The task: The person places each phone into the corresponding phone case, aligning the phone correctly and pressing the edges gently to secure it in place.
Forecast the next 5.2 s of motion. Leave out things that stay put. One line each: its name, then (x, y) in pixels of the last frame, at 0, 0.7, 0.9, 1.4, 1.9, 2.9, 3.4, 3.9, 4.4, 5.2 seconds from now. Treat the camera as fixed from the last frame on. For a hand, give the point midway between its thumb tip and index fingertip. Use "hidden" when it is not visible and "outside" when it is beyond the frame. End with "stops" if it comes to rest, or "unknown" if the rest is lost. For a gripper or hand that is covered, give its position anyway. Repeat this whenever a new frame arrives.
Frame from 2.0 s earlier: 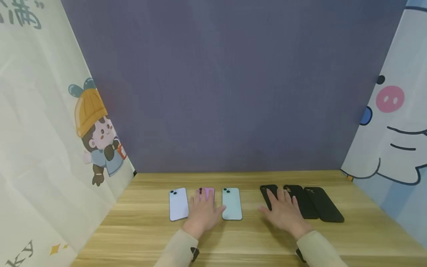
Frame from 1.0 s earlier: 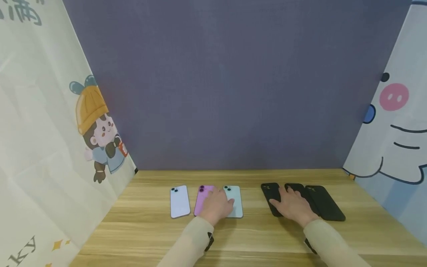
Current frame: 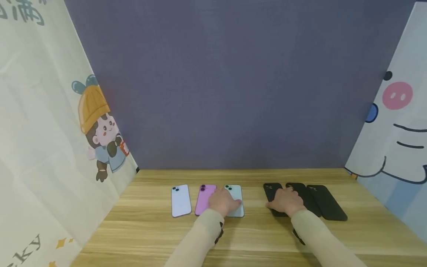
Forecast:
black phone case: (276, 199) (276, 199) (276, 199) (276, 199) (275, 199) (276, 199) (274, 199) (269, 201) (266, 201) (259, 197)
right hand: (275, 203) (275, 203) (275, 202) (275, 202) (276, 203) (276, 204) (275, 205) (271, 206) (268, 205) (262, 198)

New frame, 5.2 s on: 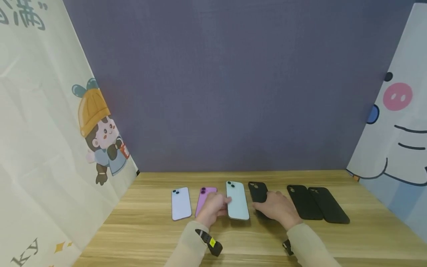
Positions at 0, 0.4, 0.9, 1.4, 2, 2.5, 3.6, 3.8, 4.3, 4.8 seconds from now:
black phone case: (260, 200) (259, 197) (257, 195) (252, 192) (248, 191) (246, 191) (244, 192) stops
right hand: (263, 201) (262, 200) (258, 195) (255, 194) (251, 192) (248, 192) (244, 192) (243, 192) (244, 191) (249, 190)

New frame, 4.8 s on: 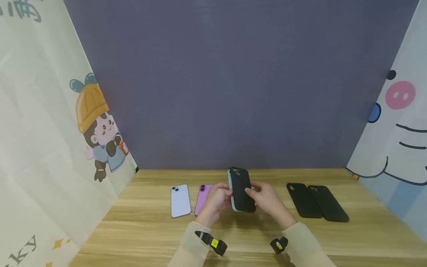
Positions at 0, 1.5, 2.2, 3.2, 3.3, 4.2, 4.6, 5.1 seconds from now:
pale mint phone: (234, 191) (242, 190) (243, 194) (244, 198) (244, 198) (238, 200) (239, 198) (244, 185)
black phone case: (242, 190) (242, 190) (243, 194) (244, 198) (244, 198) (238, 200) (239, 198) (244, 185)
right hand: (249, 188) (251, 191) (256, 186) (260, 183) (260, 183) (255, 190) (256, 187) (264, 178)

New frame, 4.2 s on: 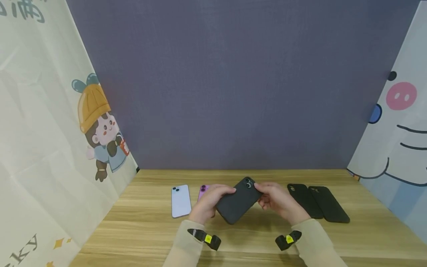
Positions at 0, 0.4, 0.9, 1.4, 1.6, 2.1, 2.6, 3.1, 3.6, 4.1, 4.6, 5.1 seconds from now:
pale mint phone: (239, 200) (240, 198) (245, 186) (244, 181) (243, 180) (243, 183) (244, 185) (245, 188) (245, 188) (246, 188) (245, 189) (237, 182)
black phone case: (239, 200) (240, 198) (245, 186) (244, 181) (243, 180) (243, 183) (244, 185) (245, 188) (245, 188) (246, 188) (245, 189) (237, 182)
left hand: (239, 194) (238, 192) (237, 188) (236, 187) (233, 185) (231, 184) (231, 185) (232, 186) (232, 187) (233, 187) (232, 185) (226, 180)
right hand: (256, 191) (257, 187) (265, 178) (266, 178) (264, 179) (264, 178) (264, 178) (264, 179) (266, 182) (268, 182) (264, 181) (257, 186)

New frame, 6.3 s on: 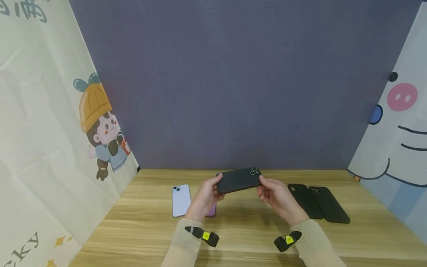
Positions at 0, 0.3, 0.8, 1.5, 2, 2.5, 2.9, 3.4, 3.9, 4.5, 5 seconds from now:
pale mint phone: (240, 179) (240, 182) (245, 188) (244, 183) (245, 182) (244, 181) (240, 185) (240, 186) (242, 191) (240, 193) (237, 194)
black phone case: (240, 179) (240, 182) (245, 188) (244, 183) (245, 182) (244, 181) (240, 185) (240, 186) (242, 191) (240, 193) (237, 194)
left hand: (225, 179) (224, 179) (233, 193) (234, 191) (237, 193) (236, 192) (234, 187) (234, 189) (236, 195) (239, 197) (244, 203)
right hand: (262, 183) (263, 183) (267, 182) (253, 192) (253, 191) (253, 191) (250, 192) (249, 193) (251, 192) (248, 194) (248, 196)

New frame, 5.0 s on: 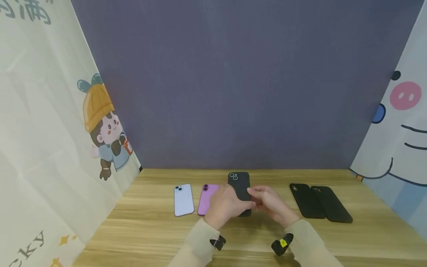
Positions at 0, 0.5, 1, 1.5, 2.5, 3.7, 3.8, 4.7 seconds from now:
pale mint phone: (240, 194) (239, 196) (237, 200) (235, 200) stops
black phone case: (240, 194) (239, 196) (237, 200) (235, 200) stops
left hand: (246, 203) (246, 206) (243, 211) (241, 209) stops
right hand: (250, 196) (251, 200) (256, 200) (269, 203) (299, 201) (305, 205) (305, 204) (302, 201)

